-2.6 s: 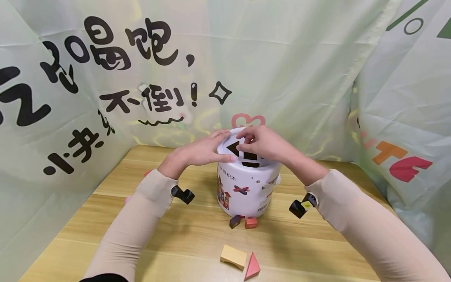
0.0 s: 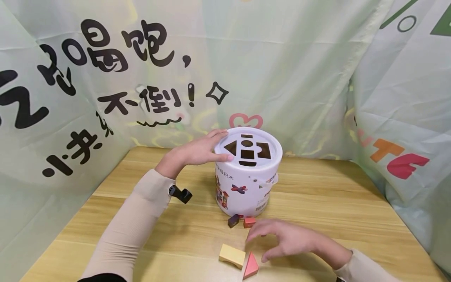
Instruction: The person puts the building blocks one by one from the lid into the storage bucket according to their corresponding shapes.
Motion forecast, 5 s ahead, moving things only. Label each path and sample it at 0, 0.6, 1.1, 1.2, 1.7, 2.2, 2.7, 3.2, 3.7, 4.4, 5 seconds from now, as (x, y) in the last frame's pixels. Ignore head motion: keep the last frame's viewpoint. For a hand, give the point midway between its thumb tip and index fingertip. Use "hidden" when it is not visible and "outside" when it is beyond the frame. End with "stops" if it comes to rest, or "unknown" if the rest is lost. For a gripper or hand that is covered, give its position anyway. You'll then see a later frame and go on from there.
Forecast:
red triangular block: (250, 266) (250, 266) (250, 267) (250, 268) (250, 270) (250, 272) (248, 257) (253, 228) (258, 200) (250, 159) (238, 142)
right hand: (257, 254) (256, 264) (257, 267) (256, 268) (255, 273) (255, 275) (251, 261) (256, 234) (260, 205) (252, 158) (241, 140)

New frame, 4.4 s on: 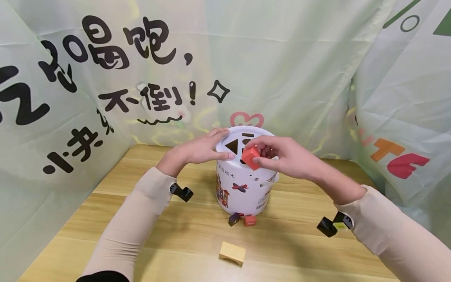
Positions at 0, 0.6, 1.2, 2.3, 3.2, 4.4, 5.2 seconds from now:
red triangular block: (252, 158) (240, 141) (233, 144) hidden hidden hidden hidden
right hand: (254, 157) (243, 138) (233, 143) (251, 149) (255, 195) (239, 254) (232, 252)

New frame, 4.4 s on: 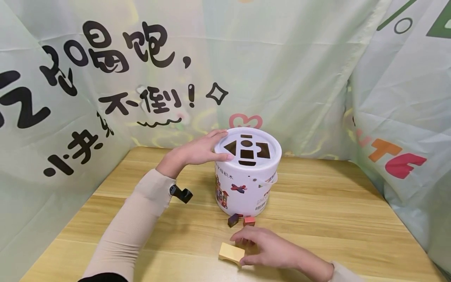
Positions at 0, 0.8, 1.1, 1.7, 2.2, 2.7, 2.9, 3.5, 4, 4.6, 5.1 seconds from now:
yellow arch block: (231, 254) (230, 252) (234, 248) (242, 246) (247, 241) (248, 242) (249, 242) (250, 246) (248, 246) (251, 241) (256, 217)
right hand: (238, 254) (231, 252) (235, 248) (240, 243) (247, 239) (248, 240) (247, 241) (253, 252) (251, 251) (252, 243) (256, 218)

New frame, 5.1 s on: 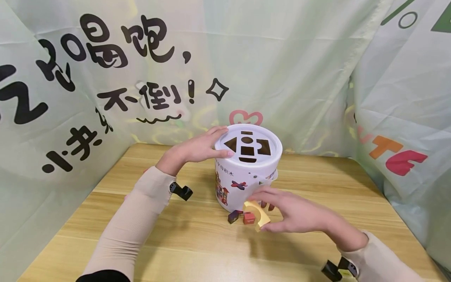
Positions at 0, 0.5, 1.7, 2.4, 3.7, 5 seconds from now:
yellow arch block: (257, 214) (264, 188) (267, 141) (264, 143) hidden hidden
right hand: (257, 215) (263, 190) (268, 141) (265, 145) (275, 148) (270, 204)

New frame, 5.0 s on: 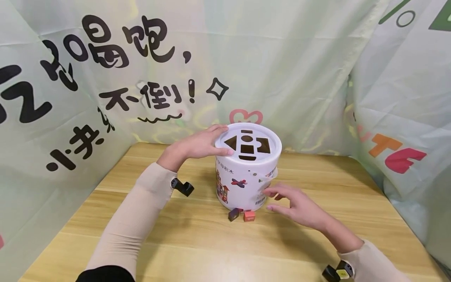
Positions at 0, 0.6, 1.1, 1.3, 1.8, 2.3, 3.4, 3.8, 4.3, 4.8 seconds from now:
small red rectangular block: (249, 215) (249, 215) (249, 217) (249, 219) (254, 212) (260, 196) (257, 147) (256, 133) (250, 126) (247, 127)
right hand: (269, 201) (257, 216) (253, 220) (252, 221) (258, 214) (263, 198) (262, 147) (260, 132) (253, 123) (252, 125)

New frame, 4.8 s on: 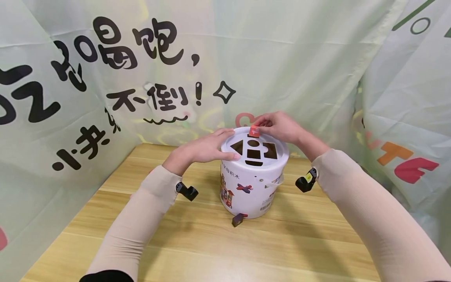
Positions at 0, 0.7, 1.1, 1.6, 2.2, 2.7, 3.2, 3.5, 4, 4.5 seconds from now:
right hand: (259, 129) (259, 133) (263, 134) (265, 145) (271, 170) (263, 205) (251, 220) (245, 225) (243, 227) (241, 227)

